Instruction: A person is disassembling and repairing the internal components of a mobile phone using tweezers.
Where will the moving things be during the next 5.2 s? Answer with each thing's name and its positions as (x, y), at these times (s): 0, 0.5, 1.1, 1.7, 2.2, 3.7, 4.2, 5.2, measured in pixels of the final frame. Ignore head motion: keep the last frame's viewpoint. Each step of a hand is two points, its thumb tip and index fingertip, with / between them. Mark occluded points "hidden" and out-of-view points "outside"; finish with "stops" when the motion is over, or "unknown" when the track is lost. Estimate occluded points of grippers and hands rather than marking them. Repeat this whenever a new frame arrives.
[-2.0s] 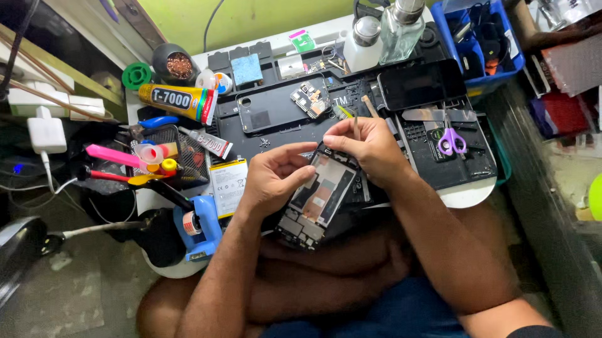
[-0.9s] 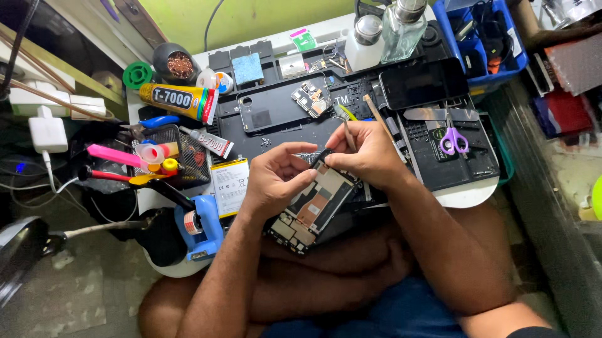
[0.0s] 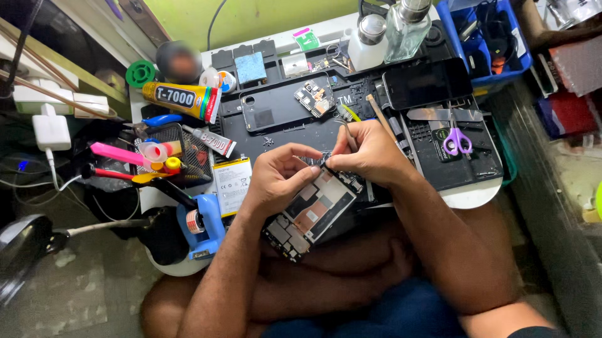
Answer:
left hand: (317, 169)/(322, 157) (316, 173)/(311, 151) (320, 168)/(321, 154) (314, 162)/(321, 156) (313, 162)/(325, 161) (318, 167)/(316, 158) (316, 172)/(318, 161) (312, 163)/(313, 143)
right hand: (327, 166)/(333, 154) (327, 168)/(331, 158) (330, 171)/(330, 151) (337, 161)/(331, 144) (331, 166)/(328, 146) (325, 168)/(321, 153) (325, 170)/(322, 159) (323, 162)/(320, 147)

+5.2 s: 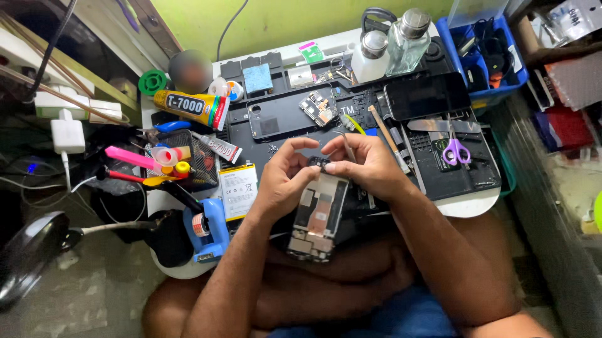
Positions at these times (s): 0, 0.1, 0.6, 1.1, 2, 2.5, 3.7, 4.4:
opened phone chassis: (318, 209) (326, 206) (334, 195) (330, 189) (325, 180) (335, 185) (319, 171) (317, 171)
curved metal tweezers: (348, 148) (348, 146) (340, 142) (328, 162) (329, 159) (332, 140) (317, 161) (311, 164)
left hand: (315, 170)/(317, 151) (311, 167)/(315, 140) (305, 164)/(312, 140) (302, 165)/(308, 139) (302, 169)/(302, 135) (300, 167)/(305, 139) (301, 171)/(299, 137) (300, 171)/(299, 137)
right hand: (326, 169)/(324, 155) (327, 169)/(324, 151) (334, 147)/(323, 130) (326, 162)/(322, 155) (320, 157)/(321, 150) (307, 163)/(322, 147) (319, 161)/(316, 158) (316, 162)/(314, 161)

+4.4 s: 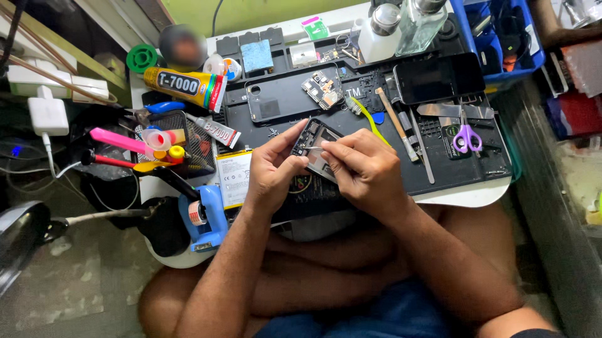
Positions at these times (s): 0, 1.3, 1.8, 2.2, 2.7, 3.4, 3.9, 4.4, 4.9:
opened phone chassis: (324, 158) (329, 163) (328, 163) (328, 162) (328, 162) (350, 164) (320, 150) (267, 139) (283, 147)
curved metal tweezers: (320, 150) (351, 152) (352, 154) (353, 155) (353, 155) (384, 96) (395, 88) (359, 170) (326, 185)
left hand: (306, 157)/(305, 121) (307, 153)/(310, 127) (307, 151)/(309, 126) (308, 152)/(309, 127) (307, 151)/(309, 127) (314, 168)/(322, 144) (324, 167)/(301, 117) (269, 140)/(242, 121) (250, 153)/(271, 117)
right hand: (325, 148)/(323, 147) (334, 144)/(338, 131) (332, 146)/(339, 132) (333, 145)/(339, 132) (337, 144)/(340, 130) (352, 122)/(354, 105) (357, 95)/(374, 83) (348, 177)/(345, 160) (302, 193)/(310, 154)

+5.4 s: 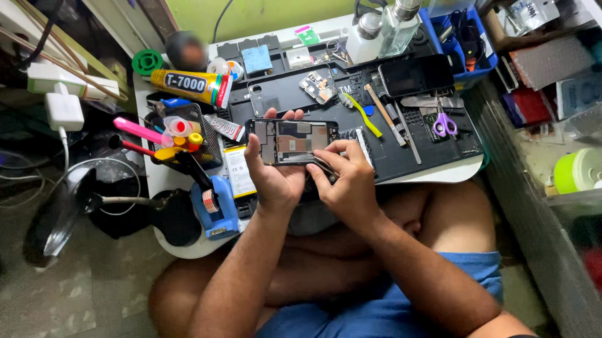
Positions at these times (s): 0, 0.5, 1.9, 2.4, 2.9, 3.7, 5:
curved metal tweezers: (325, 166) (333, 152) (334, 149) (342, 151) (339, 154) (339, 151) (327, 159)
left hand: (248, 137)/(271, 110) (260, 140)/(275, 112) (302, 149)/(292, 112) (312, 159)/(281, 108) (311, 162)/(277, 107) (311, 148)/(276, 107) (311, 153)/(273, 112)
right hand: (309, 164)/(315, 150) (313, 161)/(316, 156) (320, 159)/(321, 160) (329, 168)/(328, 168) (325, 170)/(326, 158) (326, 158)/(320, 152) (331, 156)/(315, 136)

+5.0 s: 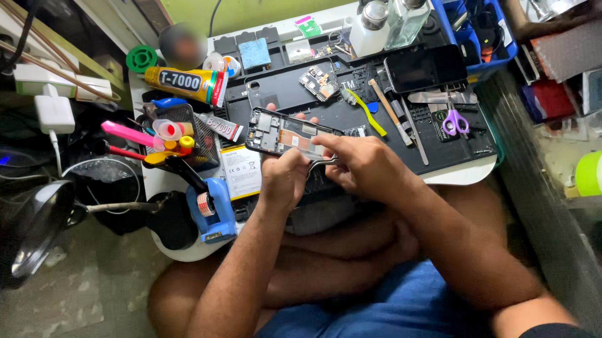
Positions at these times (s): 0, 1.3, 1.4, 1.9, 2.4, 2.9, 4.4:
curved metal tweezers: (325, 162) (324, 164) (323, 164) (335, 150) (330, 155) (332, 151) (320, 160)
left hand: (309, 155)/(271, 110) (306, 153)/(279, 110) (304, 153)/(283, 112) (305, 153)/(291, 114) (302, 149)/(272, 110) (311, 153)/(303, 115) (305, 157)/(299, 119)
right hand: (329, 159)/(312, 138) (324, 160)/(312, 141) (323, 158)/(311, 141) (326, 152)/(318, 135) (320, 156)/(307, 137) (324, 156)/(315, 134) (328, 159)/(300, 131)

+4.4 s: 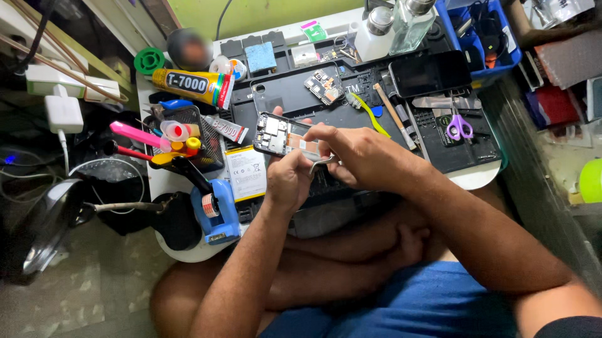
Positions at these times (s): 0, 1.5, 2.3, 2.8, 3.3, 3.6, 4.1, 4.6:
opened phone chassis: (294, 141) (304, 143) (299, 137) (303, 140) (306, 132) (313, 131) (315, 136) (324, 151)
curved metal tweezers: (325, 162) (374, 165) (379, 152) (359, 118) (359, 116) (359, 115) (359, 113) hidden
phone motherboard: (324, 87) (324, 87) (324, 87) (324, 87) (324, 87) (327, 87) (333, 69) (315, 96)
left hand: (310, 159)/(305, 121) (313, 147)/(302, 119) (306, 157)/(286, 118) (307, 159)/(262, 109) (306, 148)/(263, 106) (304, 144)/(274, 107) (301, 145)/(277, 110) (305, 154)/(287, 115)
right hand: (333, 161)/(305, 133) (356, 170)/(349, 175) (361, 165)/(362, 163) (368, 124)/(362, 113) (323, 92)/(337, 72) (328, 96)/(341, 80) (338, 71)/(345, 63) (333, 84)/(332, 72)

